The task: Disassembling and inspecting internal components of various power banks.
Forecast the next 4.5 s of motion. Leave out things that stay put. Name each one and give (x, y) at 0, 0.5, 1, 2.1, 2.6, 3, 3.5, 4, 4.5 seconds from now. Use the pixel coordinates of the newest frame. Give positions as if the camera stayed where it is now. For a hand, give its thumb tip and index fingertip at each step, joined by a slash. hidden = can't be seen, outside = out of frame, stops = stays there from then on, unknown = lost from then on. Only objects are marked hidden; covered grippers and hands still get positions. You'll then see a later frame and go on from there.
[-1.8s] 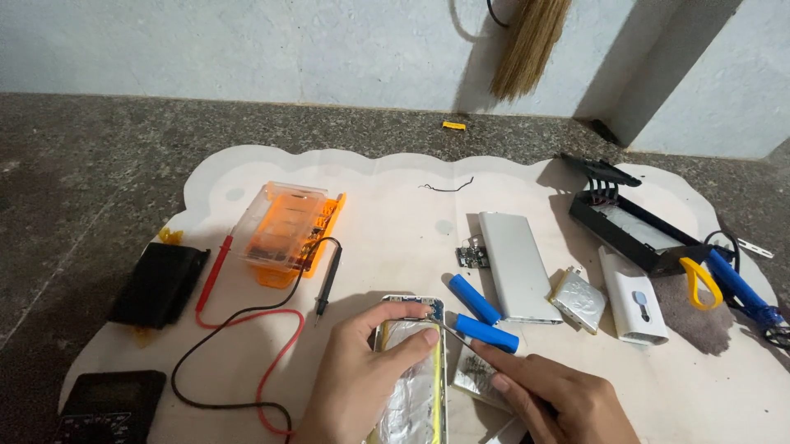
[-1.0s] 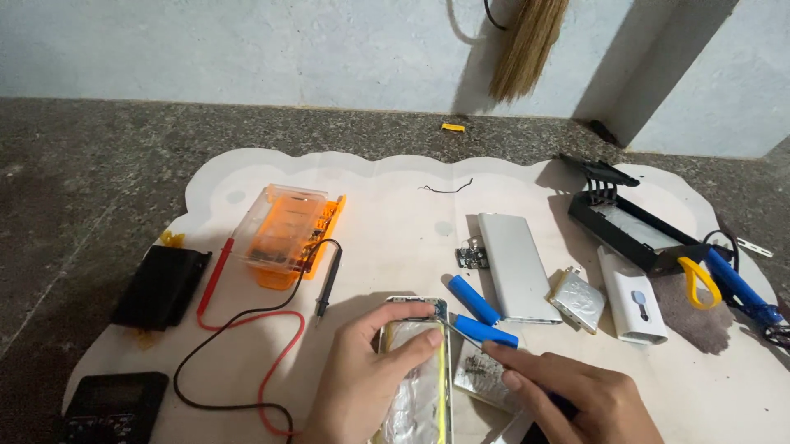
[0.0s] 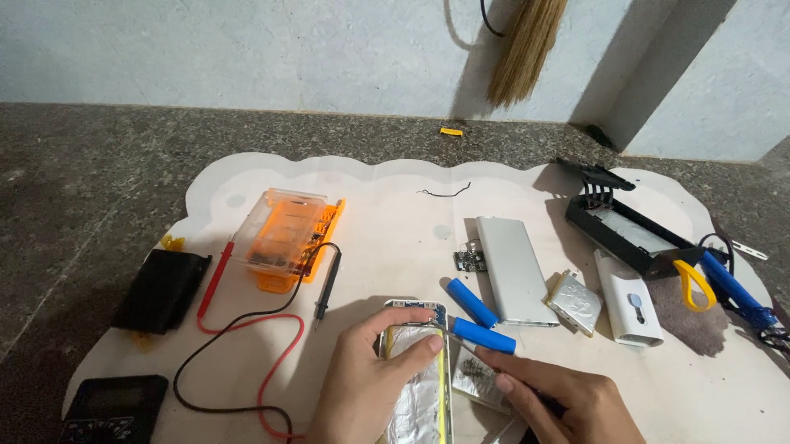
left hand: (434, 347)/(434, 326) (436, 344)/(432, 325) (432, 344)/(432, 327) (432, 342)/(429, 321) (431, 343)/(427, 325) (431, 348)/(429, 330) (436, 359)/(437, 338) (442, 366)/(443, 359) (444, 371)/(443, 363)
right hand: (501, 387)/(484, 360) (501, 387)/(484, 359) (491, 389)/(483, 363) (492, 390)/(483, 364) (488, 389)/(480, 362) (499, 386)/(485, 358) (520, 378)/(495, 370) (515, 398)/(517, 379) (510, 399)/(505, 374)

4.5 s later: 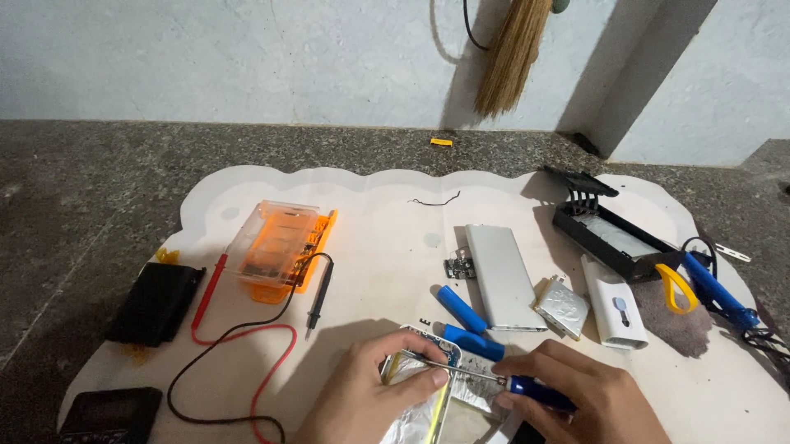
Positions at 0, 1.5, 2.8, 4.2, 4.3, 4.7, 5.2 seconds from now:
blue-handled screwdriver: (509, 384) (508, 376) (504, 382) (507, 397) (506, 397) (501, 394) (499, 398)
left hand: (437, 377)/(436, 369) (433, 364)/(432, 368) (435, 374)/(438, 359) (441, 386)/(443, 372) (439, 386)/(442, 372) (442, 392)/(448, 375) (442, 395)/(445, 382)
right hand: (504, 404)/(499, 379) (507, 390)/(478, 375) (495, 399)/(476, 374) (499, 407)/(479, 394) (496, 405)/(476, 390) (490, 404)/(478, 346) (486, 407)/(470, 370)

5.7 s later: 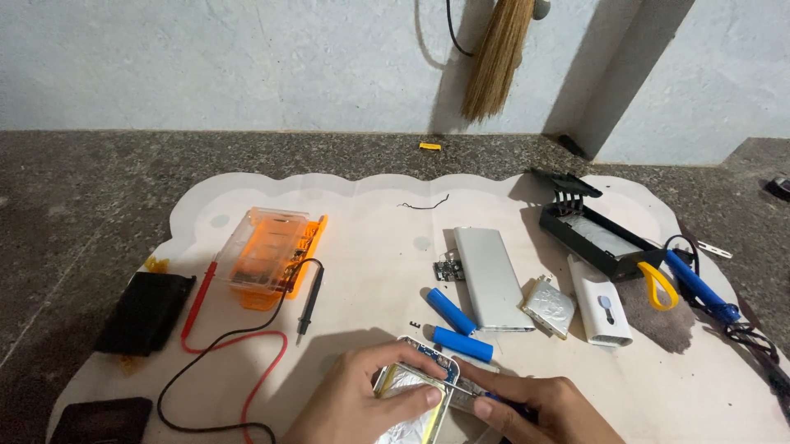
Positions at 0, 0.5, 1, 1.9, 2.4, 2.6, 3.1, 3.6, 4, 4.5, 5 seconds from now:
opened white power bank with exposed battery and blue circuit board: (409, 405) (409, 405) (409, 406) (410, 406) (410, 408) (412, 408) (415, 404) (410, 394) (409, 392) (405, 391) (396, 385)
blue-handled screwdriver: (486, 398) (486, 399) (486, 398) (487, 396) (488, 396) (490, 395) (504, 388) (517, 344) stops
left hand: (431, 398)/(434, 386) (433, 401)/(436, 385) (434, 401)/(437, 383) (434, 400)/(440, 378) (433, 402)/(441, 381) (435, 407)/(444, 372) (430, 393)/(418, 308) (427, 373)/(425, 332) (419, 378)/(423, 329) (415, 374)/(420, 331) (405, 340)/(398, 311)
right hand: (478, 404)/(461, 373) (478, 403)/(461, 372) (481, 402)/(463, 376) (479, 403)/(462, 378) (480, 403)/(462, 377) (483, 404)/(464, 378) (492, 388)/(462, 365) (515, 354)/(499, 332) (515, 354)/(498, 332) (510, 353)/(493, 333) (508, 355)/(499, 341)

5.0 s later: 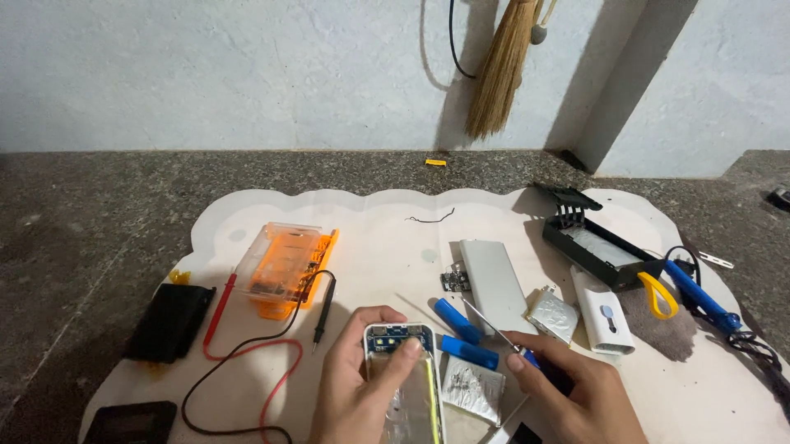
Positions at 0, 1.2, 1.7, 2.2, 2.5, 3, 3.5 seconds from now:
opened white power bank with exposed battery and blue circuit board: (405, 392) (401, 382) (420, 389) (424, 372) (432, 376) (441, 370) (439, 367)
blue-handled screwdriver: (521, 353) (546, 365) (544, 370) (544, 370) (544, 370) (544, 370) hidden
small white power bank with dark side panel: (604, 312) (604, 312) (601, 313) (653, 312) (554, 353) (517, 370) (517, 367)
left hand: (413, 348)/(406, 320) (396, 335)/(379, 307) (423, 389)/(420, 307) (411, 413)/(421, 341) (422, 409)/(442, 348) (437, 415)/(440, 299) (436, 405)/(436, 294)
right hand: (513, 363)/(504, 349) (547, 345)/(548, 342) (574, 340)/(592, 301) (671, 295)/(717, 280) (592, 332)/(586, 314) (541, 341)/(541, 326) (555, 324)/(523, 334)

